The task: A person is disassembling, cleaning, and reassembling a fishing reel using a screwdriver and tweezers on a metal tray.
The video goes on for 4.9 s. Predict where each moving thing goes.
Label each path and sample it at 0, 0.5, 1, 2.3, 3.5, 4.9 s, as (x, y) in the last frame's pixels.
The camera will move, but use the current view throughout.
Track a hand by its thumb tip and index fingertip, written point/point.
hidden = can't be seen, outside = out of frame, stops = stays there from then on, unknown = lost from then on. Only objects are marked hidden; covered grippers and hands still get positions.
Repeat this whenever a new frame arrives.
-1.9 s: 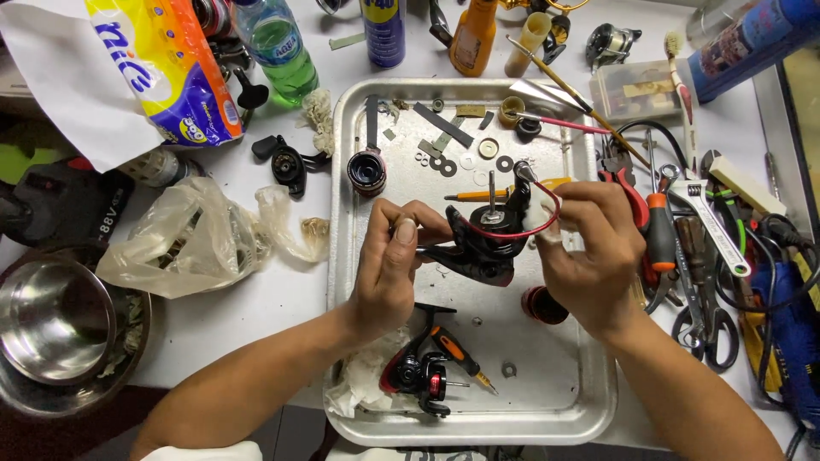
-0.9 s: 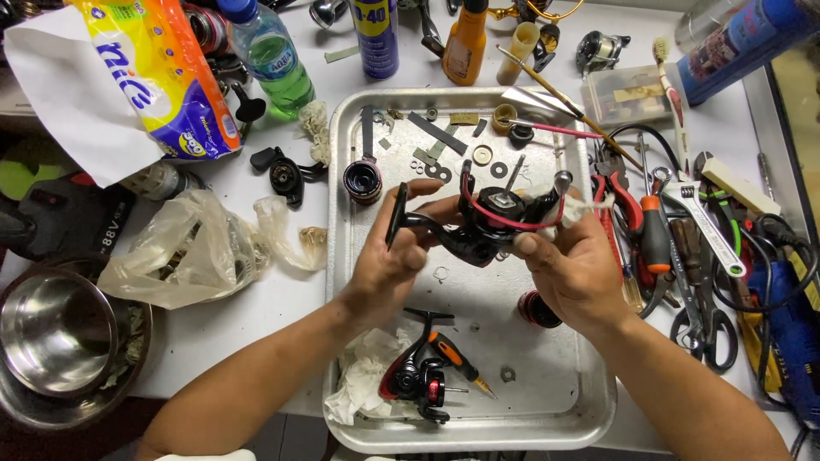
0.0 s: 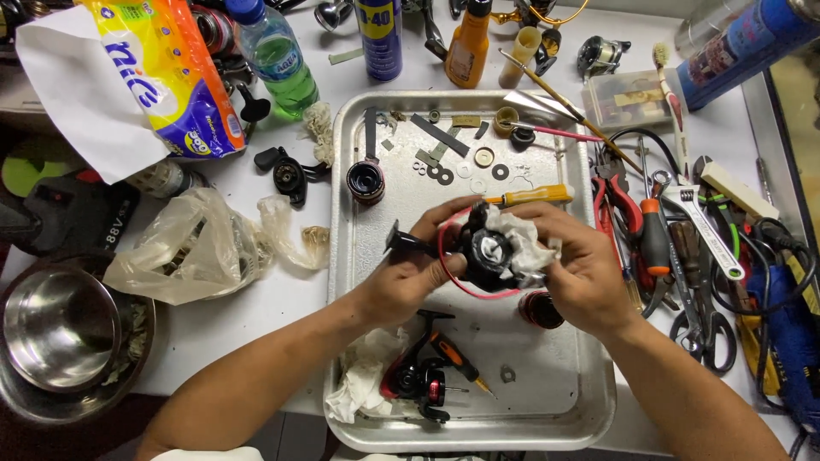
black spinning reel with red bail wire: (477, 254) (468, 241) (467, 253) (470, 275) (461, 258) (460, 255)
small crumpled white tissue: (525, 243) (510, 238) (513, 252) (523, 244) (499, 264) (541, 240)
left hand: (465, 259)/(471, 193) (471, 259)/(478, 188) (472, 273)/(480, 203) (453, 280)/(480, 240) (445, 256)/(481, 224) (455, 270)/(463, 208)
right hand: (522, 243)/(501, 239) (510, 248)/(495, 228) (514, 259)/(508, 248) (524, 255)/(522, 227) (513, 264)/(494, 248) (546, 273)/(544, 238)

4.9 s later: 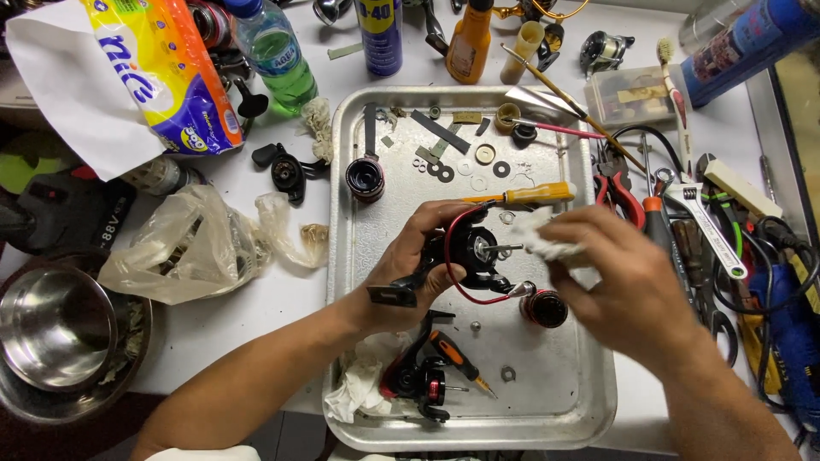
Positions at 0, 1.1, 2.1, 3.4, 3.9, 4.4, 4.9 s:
black spinning reel with red bail wire: (461, 254) (437, 242) (424, 228) (436, 248) (435, 238) (405, 205) (419, 219)
small crumpled white tissue: (543, 239) (681, 212) stops
left hand: (456, 269)/(464, 207) (411, 200)/(458, 223) (377, 186)/(425, 146) (405, 205)/(465, 213) (452, 252)/(451, 200) (421, 211)/(423, 188) (431, 219)/(438, 200)
right hand: (548, 273)/(546, 237) (536, 264)/(527, 211) (597, 258)/(563, 220) (515, 279)/(500, 215) (506, 268)/(494, 246) (537, 221)/(538, 198) (490, 242)/(480, 219)

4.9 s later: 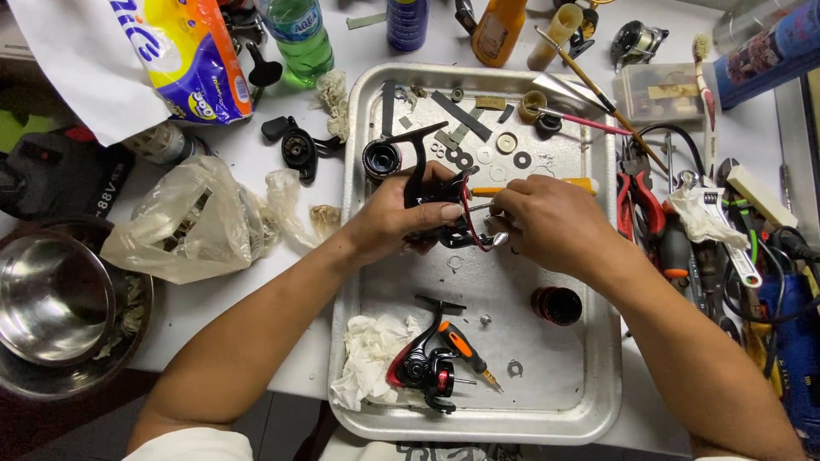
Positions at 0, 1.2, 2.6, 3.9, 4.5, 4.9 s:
black spinning reel with red bail wire: (442, 209) (461, 221) (437, 192) (431, 182) stops
metal tweezers: hidden hidden hidden (558, 202) (556, 203) (517, 209)
yellow-handled screwdriver: (545, 186) (545, 186) (545, 186) (548, 187) (534, 160) (534, 160)
left hand: (457, 210)/(463, 189) (480, 243)/(490, 191) (456, 204)/(462, 162) (449, 190)/(447, 153) stops
right hand: (508, 236)/(500, 212) (519, 226)/(516, 217) (540, 189)/(538, 200) (558, 210)/(578, 210) (574, 217)/(564, 182) (537, 198)/(514, 202)

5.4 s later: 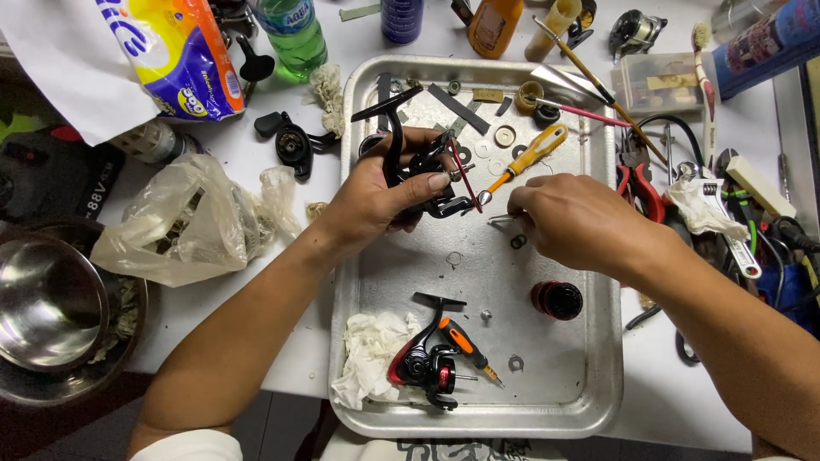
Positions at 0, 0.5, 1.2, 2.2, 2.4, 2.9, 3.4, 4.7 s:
black spinning reel with red bail wire: (424, 174) (429, 177) (424, 174) (423, 176) (434, 201) (446, 220) stops
metal tweezers: (505, 218) (498, 195) hidden (515, 167) (539, 172) (510, 208) (513, 214) (535, 195)
left hand: (446, 180)/(449, 138) (442, 185)/(450, 142) (444, 184)/(454, 141) (440, 181)/(453, 143) (448, 200)/(465, 162) (455, 215)/(477, 186) (459, 223)/(481, 193) (456, 223)/(483, 184)
right hand: (529, 224)/(523, 224) (499, 202)/(497, 193) (493, 210)/(480, 199) (509, 173)/(505, 164) (532, 182)/(527, 170) (504, 213)/(500, 200) (506, 223)/(498, 210) (527, 202)/(524, 189)

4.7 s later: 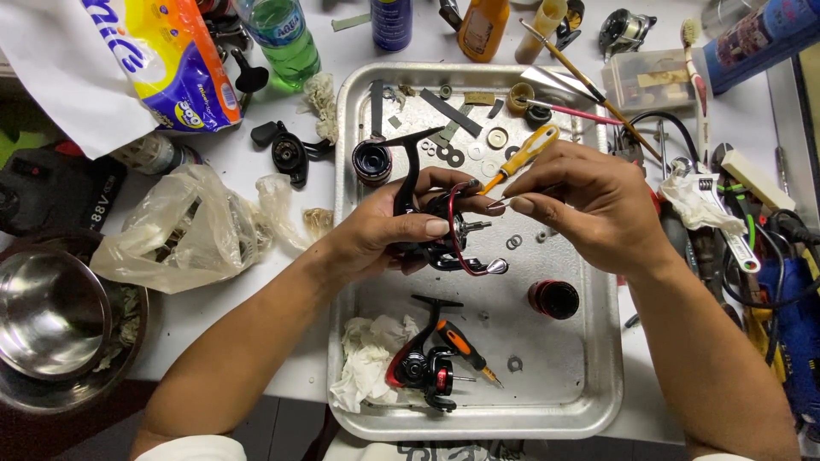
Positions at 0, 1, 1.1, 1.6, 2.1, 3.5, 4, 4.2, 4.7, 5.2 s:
black spinning reel with red bail wire: (436, 227) (409, 193) (409, 194) (409, 195) (402, 190) (441, 233) stops
metal tweezers: (523, 196) (507, 222) (499, 229) hidden hidden (506, 227) stops
left hand: (443, 226)/(471, 187) (415, 177)/(434, 143) (416, 178)/(435, 143) (419, 181)/(437, 145) (413, 174)/(429, 140) (452, 224)/(478, 200) stops
right hand: (515, 203)/(512, 191) (497, 229)/(498, 220) (489, 238)/(491, 228) (473, 236)/(506, 242) (490, 223)/(494, 241) (494, 238)/(494, 220) (492, 239)/(490, 221) (492, 239)/(490, 221) (492, 241)/(490, 224) (500, 246)/(498, 216)

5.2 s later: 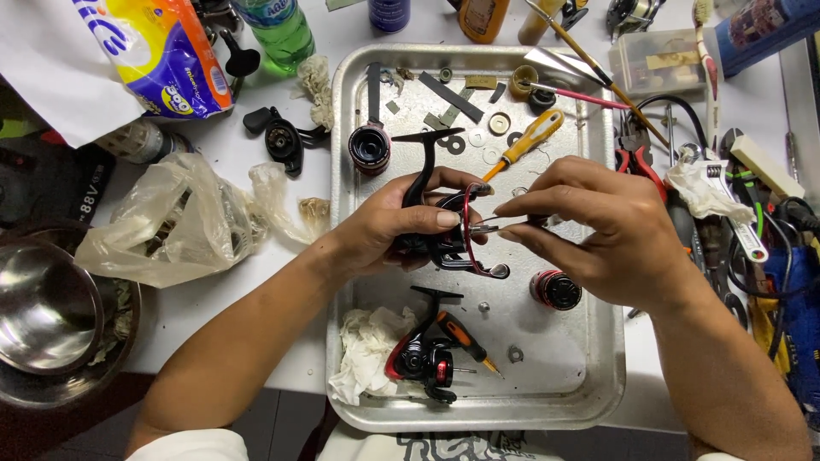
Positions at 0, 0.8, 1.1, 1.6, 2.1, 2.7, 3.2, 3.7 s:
metal tweezers: (510, 220) (547, 187) (584, 203) (525, 225) (526, 216) (526, 225) stops
left hand: (454, 219)/(481, 188) (469, 232)/(486, 191) (472, 230)/(488, 191) (475, 235)/(486, 193) (476, 241)/(488, 196) (476, 238)/(486, 198) (476, 238)/(487, 200) (477, 242)/(491, 206)
right hand: (503, 237)/(501, 206) (553, 197)/(547, 178) (588, 182)/(571, 197) (499, 239)/(495, 225) (487, 236)/(494, 236) (487, 242)/(500, 244) (484, 238)/(501, 249) (491, 248)/(503, 253)

